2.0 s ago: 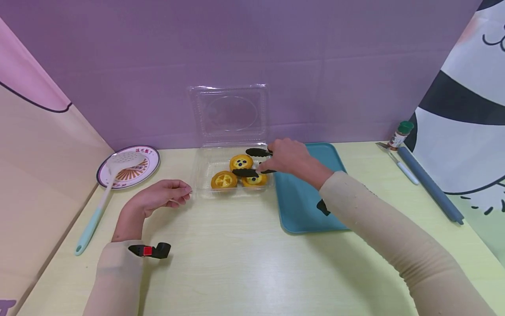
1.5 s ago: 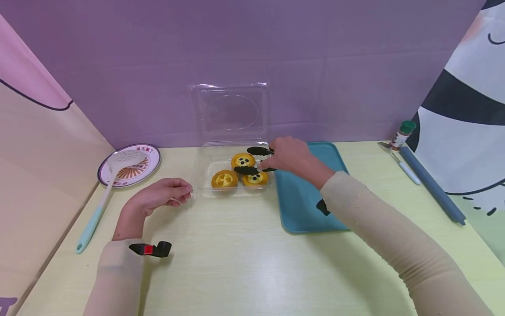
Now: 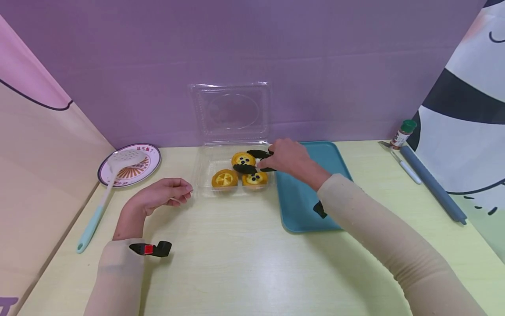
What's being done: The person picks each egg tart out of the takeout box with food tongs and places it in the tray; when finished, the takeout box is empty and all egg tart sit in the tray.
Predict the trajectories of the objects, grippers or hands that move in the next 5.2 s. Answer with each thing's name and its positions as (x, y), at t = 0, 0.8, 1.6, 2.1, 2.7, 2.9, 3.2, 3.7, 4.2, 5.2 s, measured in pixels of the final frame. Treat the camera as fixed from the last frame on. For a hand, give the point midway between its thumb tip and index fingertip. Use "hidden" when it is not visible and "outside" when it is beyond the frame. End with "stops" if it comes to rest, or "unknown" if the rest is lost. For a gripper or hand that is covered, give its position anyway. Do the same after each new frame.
black food tongs: (267, 162) (275, 158) (295, 155) (317, 154) (337, 152) (344, 152) (348, 154) (345, 159) stops
egg tart with blueberries: (244, 161) (248, 155) (261, 145) (284, 143) (305, 141) (313, 142) (318, 144) (318, 152) stops
right hand: (256, 163) (264, 154) (286, 151) (309, 150) (329, 149) (335, 151) (337, 151) (335, 156) stops

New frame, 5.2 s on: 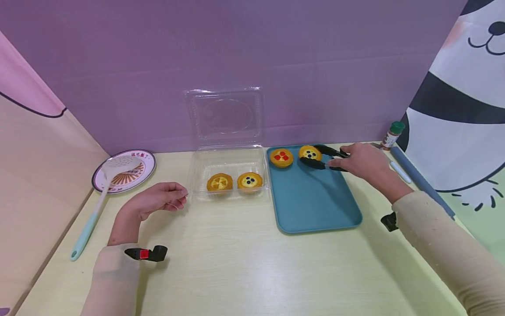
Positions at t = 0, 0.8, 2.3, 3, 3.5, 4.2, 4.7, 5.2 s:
black food tongs: (335, 160) (334, 160) (332, 159) (333, 156) (328, 151) (281, 168) (267, 170) (254, 170)
right hand: (325, 157) (325, 158) (323, 156) (325, 154) (321, 149) (274, 164) (255, 167) (243, 168)

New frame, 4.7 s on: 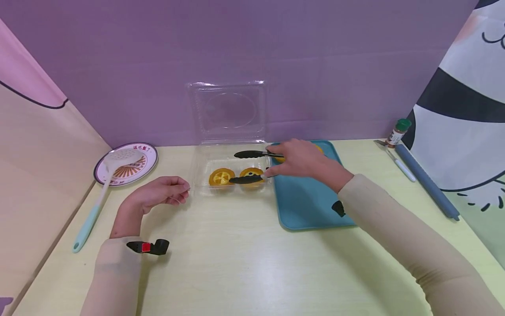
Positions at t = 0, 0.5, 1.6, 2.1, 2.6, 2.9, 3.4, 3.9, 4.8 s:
black food tongs: (270, 166) (256, 166) (243, 171) (241, 171) (241, 169) (244, 168) (257, 165) (282, 164) (316, 174)
egg tart with yellow fruit pieces: (222, 178) (217, 174) (215, 173) (214, 172) (215, 170) (218, 168) (228, 161) (249, 157) (284, 164)
right hand: (258, 163) (245, 164) (233, 167) (231, 167) (233, 166) (236, 164) (250, 161) (276, 159) (311, 173)

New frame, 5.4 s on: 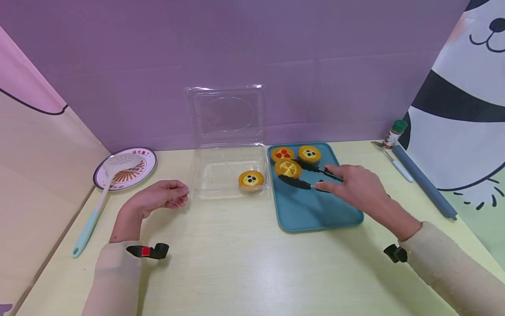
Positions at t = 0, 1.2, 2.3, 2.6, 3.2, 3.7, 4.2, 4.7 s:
black food tongs: (317, 177) (317, 185) (315, 184) (315, 185) (315, 184) (316, 182) (319, 178) (311, 165)
egg tart with yellow fruit pieces: (288, 169) (289, 179) stops
right hand: (312, 177) (310, 182) (309, 182) (309, 182) (309, 181) (310, 179) (315, 175) (306, 163)

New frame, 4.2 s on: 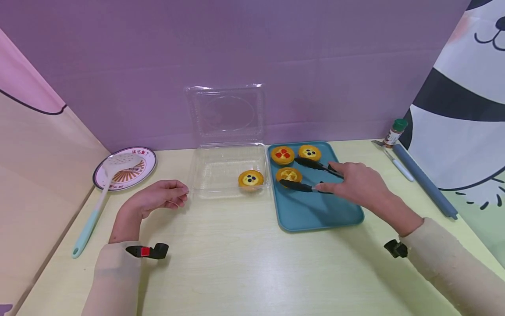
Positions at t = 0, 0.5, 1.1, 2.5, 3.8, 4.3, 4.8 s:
black food tongs: (319, 177) (310, 164) (281, 163) (265, 165) (259, 166) stops
egg tart with blueberries: (251, 180) (251, 180) (251, 180) (245, 175) (241, 170) stops
right hand: (315, 174) (306, 163) (270, 164) (255, 164) (250, 162) stops

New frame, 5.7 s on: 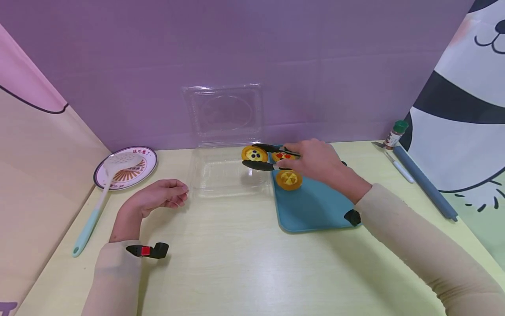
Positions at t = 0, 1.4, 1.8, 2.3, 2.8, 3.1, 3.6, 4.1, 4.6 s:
black food tongs: (280, 159) (337, 164) (342, 174) (340, 179) stops
egg tart with blueberries: (254, 156) (310, 158) (316, 169) (316, 176) stops
right hand: (272, 156) (333, 164) (335, 172) (332, 179) stops

